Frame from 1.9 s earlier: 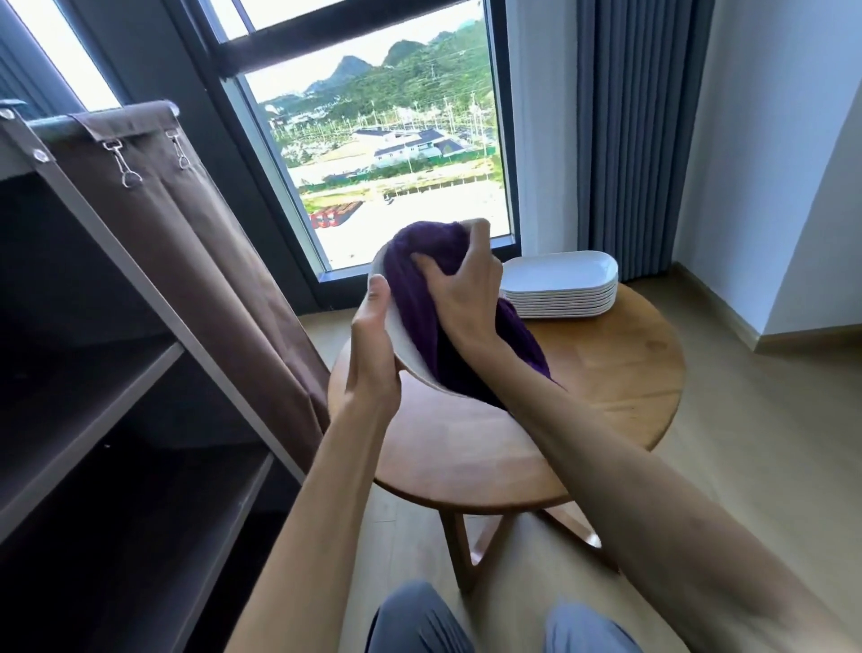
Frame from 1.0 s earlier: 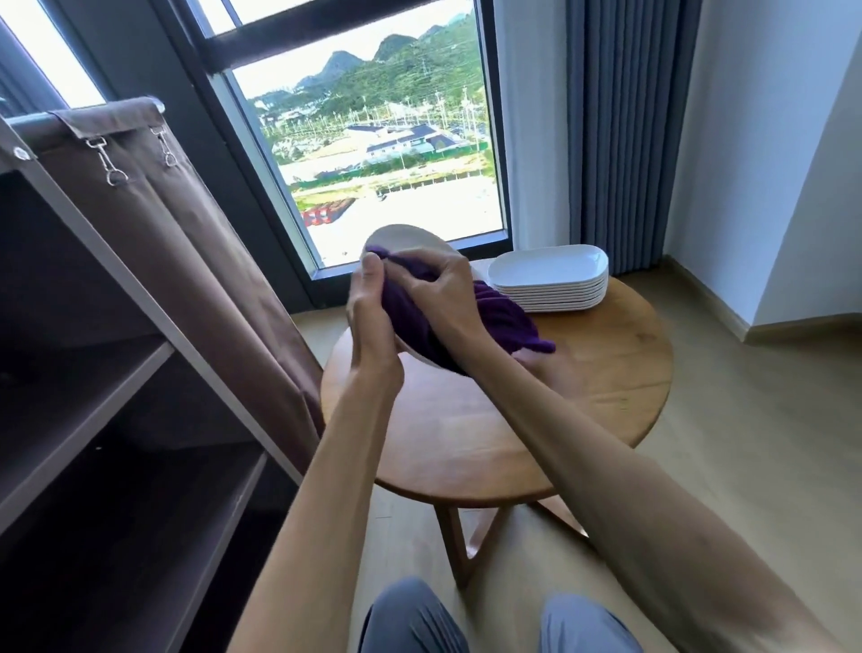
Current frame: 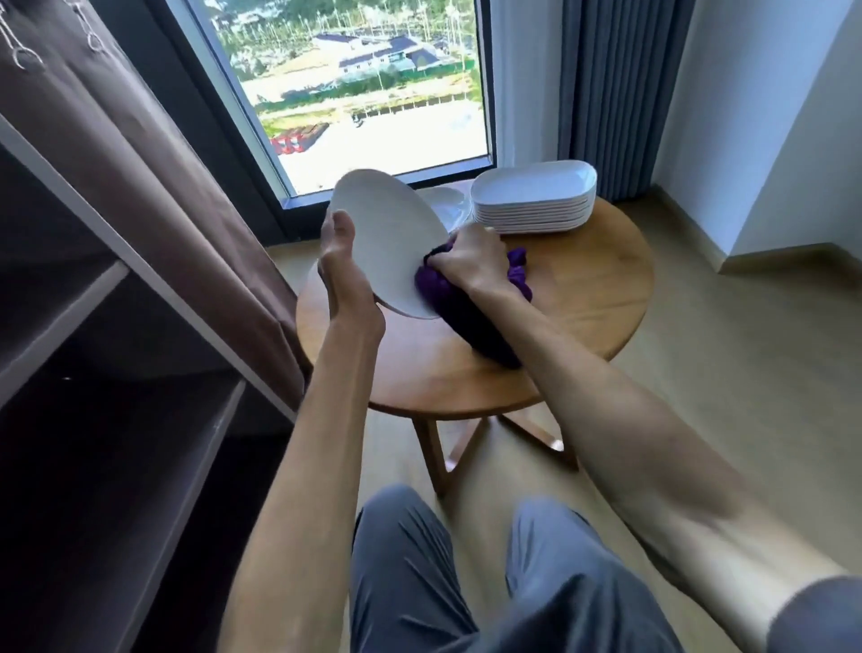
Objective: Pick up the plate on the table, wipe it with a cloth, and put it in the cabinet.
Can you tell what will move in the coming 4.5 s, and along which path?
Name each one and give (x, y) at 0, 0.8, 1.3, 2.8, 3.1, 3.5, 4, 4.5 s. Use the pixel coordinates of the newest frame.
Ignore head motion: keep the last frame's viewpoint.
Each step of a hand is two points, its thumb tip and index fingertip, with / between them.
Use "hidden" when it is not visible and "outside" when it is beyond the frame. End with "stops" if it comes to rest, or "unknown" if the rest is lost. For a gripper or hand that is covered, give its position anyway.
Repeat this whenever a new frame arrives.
round white plate: (387, 244) (381, 254) (368, 261) (414, 209) (411, 214) (424, 193) (403, 216) (347, 229)
purple cloth: (474, 307) (469, 313) (494, 250) (510, 250) (505, 262) (494, 285) (511, 273) (427, 299)
left hand: (341, 212)/(353, 218) (329, 218)/(336, 215) (324, 287)/(333, 264) (413, 231)/(401, 227) (399, 224)/(396, 201) (409, 196)/(391, 173) (384, 188)/(419, 180) (310, 196)/(369, 183)
right hand: (433, 264)/(442, 264) (428, 261)/(443, 268) (479, 129)/(500, 147) (470, 85)/(465, 143) (484, 135)/(471, 181) (523, 198)/(505, 190) (430, 220)/(415, 176) (384, 256)/(364, 171)

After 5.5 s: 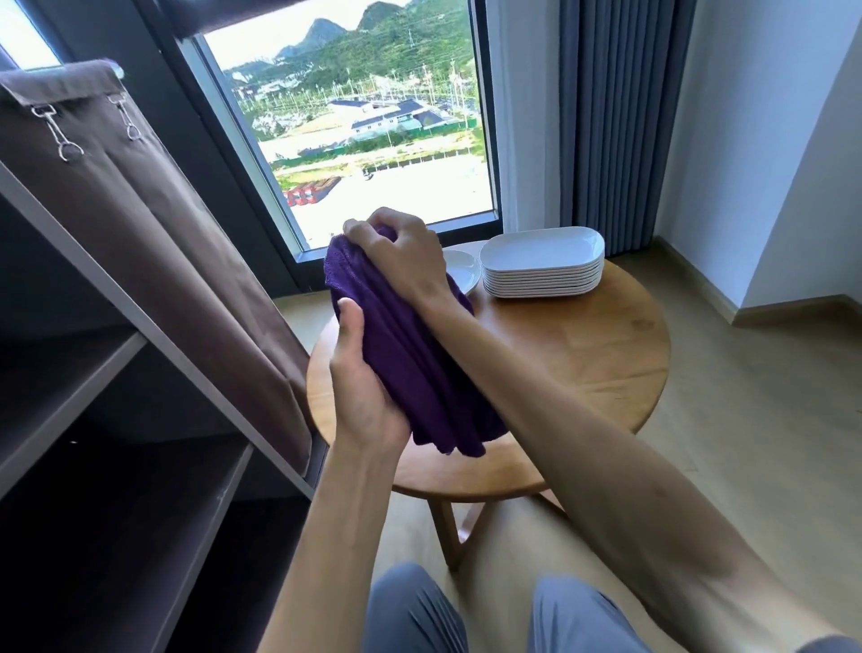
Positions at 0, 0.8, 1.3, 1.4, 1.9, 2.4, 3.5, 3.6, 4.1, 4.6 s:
round white plate: hidden (397, 333) (388, 322) (387, 324) (363, 310) (369, 301) (404, 302) (408, 313) (397, 318) (396, 296)
purple cloth: (411, 357) (448, 354) (437, 338) (439, 342) (430, 374) (456, 360) (486, 346) (495, 332) (486, 329) (491, 348)
left hand: (352, 295)/(397, 279) (395, 293)/(411, 276) (370, 297)/(404, 283) (371, 305)/(403, 289) (329, 296)/(378, 271) (338, 280)/(371, 267) (370, 336)/(376, 274) (354, 305)/(367, 272) (365, 281)/(371, 289) (336, 305)/(330, 279)
right hand: (351, 222)/(367, 255) (385, 220)/(394, 259) (376, 203)/(396, 239) (388, 209)/(405, 246) (396, 299)/(388, 281) (414, 266)/(418, 274) (501, 288)/(490, 312) (489, 248)/(482, 275) (457, 240)/(466, 254) (489, 245)/(501, 267)

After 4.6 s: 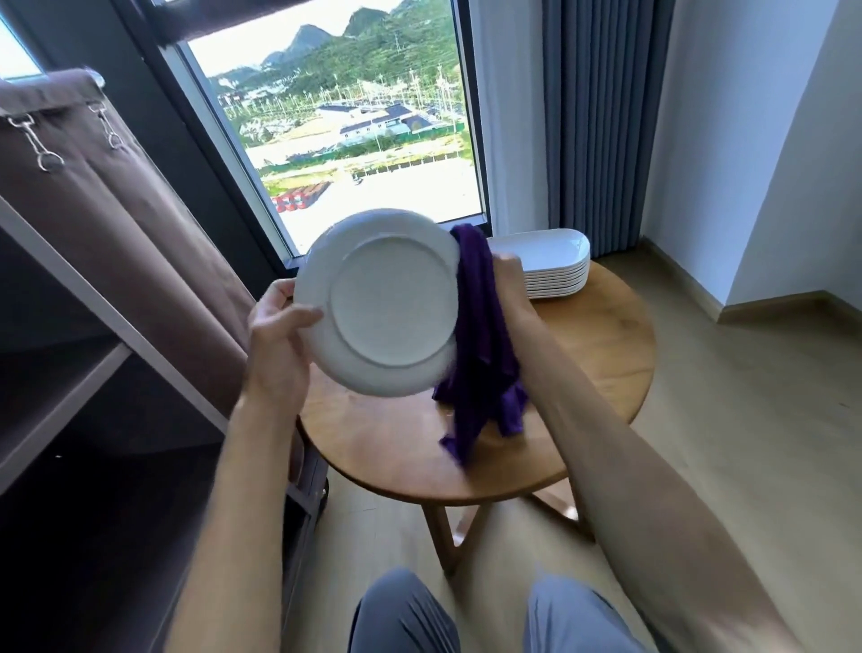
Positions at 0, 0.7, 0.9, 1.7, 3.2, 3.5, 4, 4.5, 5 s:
round white plate: (381, 302) (360, 252) (364, 239) (159, 341) hidden hidden hidden hidden hidden
purple cloth: (481, 350) (450, 377) (452, 391) (533, 349) stops
left hand: (322, 311)/(316, 285) (303, 249)/(307, 253) (358, 234)/(330, 277) (244, 389)/(58, 315) unknown
right hand: (474, 249)/(486, 270) (460, 296)/(455, 324) (457, 301)/(453, 307) (306, 299)/(273, 275) outside outside (430, 367)/(432, 360) (448, 334)/(453, 329) (444, 332)/(452, 322)

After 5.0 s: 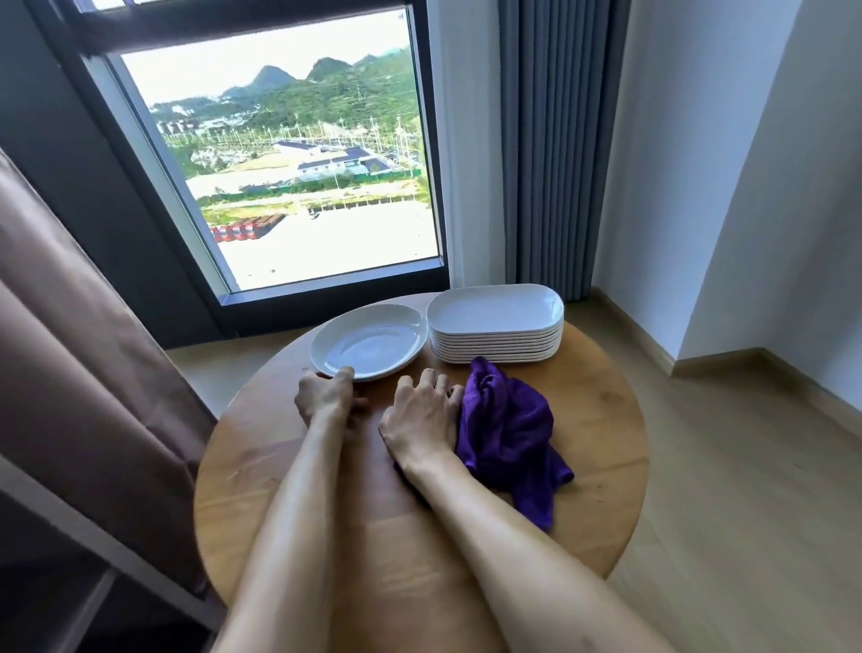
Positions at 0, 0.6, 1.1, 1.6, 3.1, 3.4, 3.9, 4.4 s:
round white plate: (369, 342) (369, 342) (369, 342) (367, 344) (357, 413) (308, 356) (307, 378) (299, 306)
purple cloth: (509, 434) (509, 434) (509, 434) (509, 434) (364, 397) (307, 407) (408, 469) (314, 412)
left hand: (344, 367)/(332, 370) (343, 370)/(334, 371) (344, 370)/(336, 374) (345, 373)/(341, 375) (295, 391)/(280, 336) (226, 330)/(226, 290) (209, 355)/(204, 311) (159, 286)/(234, 279)
right hand: (398, 404)/(408, 390) (394, 406)/(408, 391) (393, 406)/(409, 387) (394, 405)/(409, 389) (358, 331)/(388, 327) (270, 341)/(250, 328) (379, 380)/(376, 373) (262, 351)/(240, 350)

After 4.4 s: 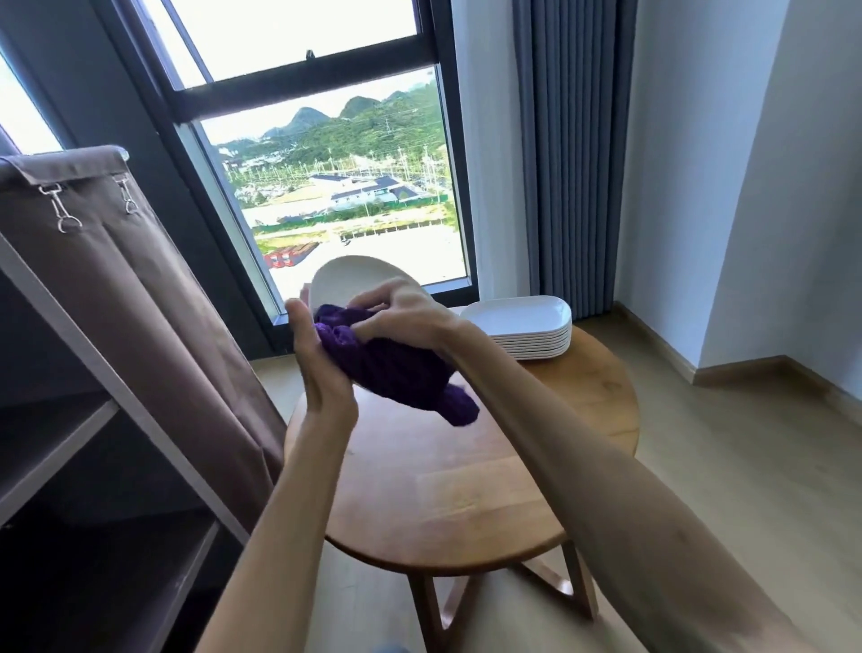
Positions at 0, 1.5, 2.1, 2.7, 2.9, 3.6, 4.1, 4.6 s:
round white plate: (370, 310) (402, 379) (373, 359) (343, 350) (319, 356) (388, 342) (384, 314) (377, 340)
purple cloth: (393, 366) (423, 374) (444, 409) (442, 415) (464, 394) (423, 397) (420, 376) (441, 349)
left hand: (303, 294)/(331, 292) (359, 338)/(362, 320) (320, 327)/(325, 318) (292, 332)/(293, 323) (276, 371)/(283, 364) (372, 378)/(355, 347) (370, 369)/(345, 335) (348, 376)/(333, 350)
right hand: (356, 335)/(343, 334) (390, 331)/(382, 322) (422, 363)/(414, 356) (417, 386)/(408, 378) (445, 328)/(472, 321) (410, 375)/(415, 368) (417, 345)/(425, 339) (429, 307)/(422, 290)

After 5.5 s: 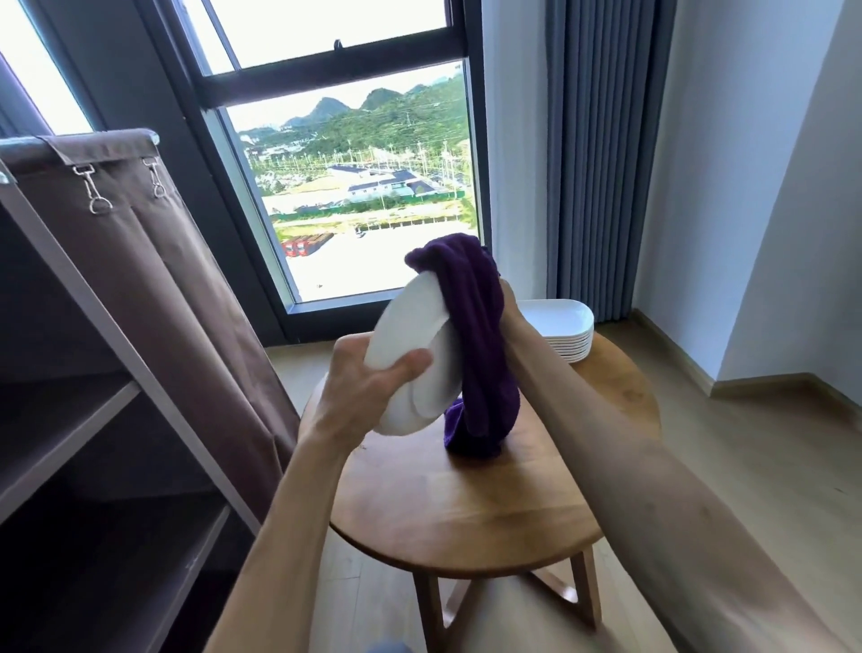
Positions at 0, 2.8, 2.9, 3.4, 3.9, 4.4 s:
round white plate: (415, 354) hidden (416, 391) (402, 388) (427, 338) (336, 344)
purple cloth: (475, 343) (441, 372) (449, 378) (476, 435) stops
right hand: (479, 277)/(476, 292) (377, 295)/(373, 295) (397, 294)/(388, 297) (439, 320)/(444, 321) (474, 333)/(450, 313) (415, 308)/(397, 310)

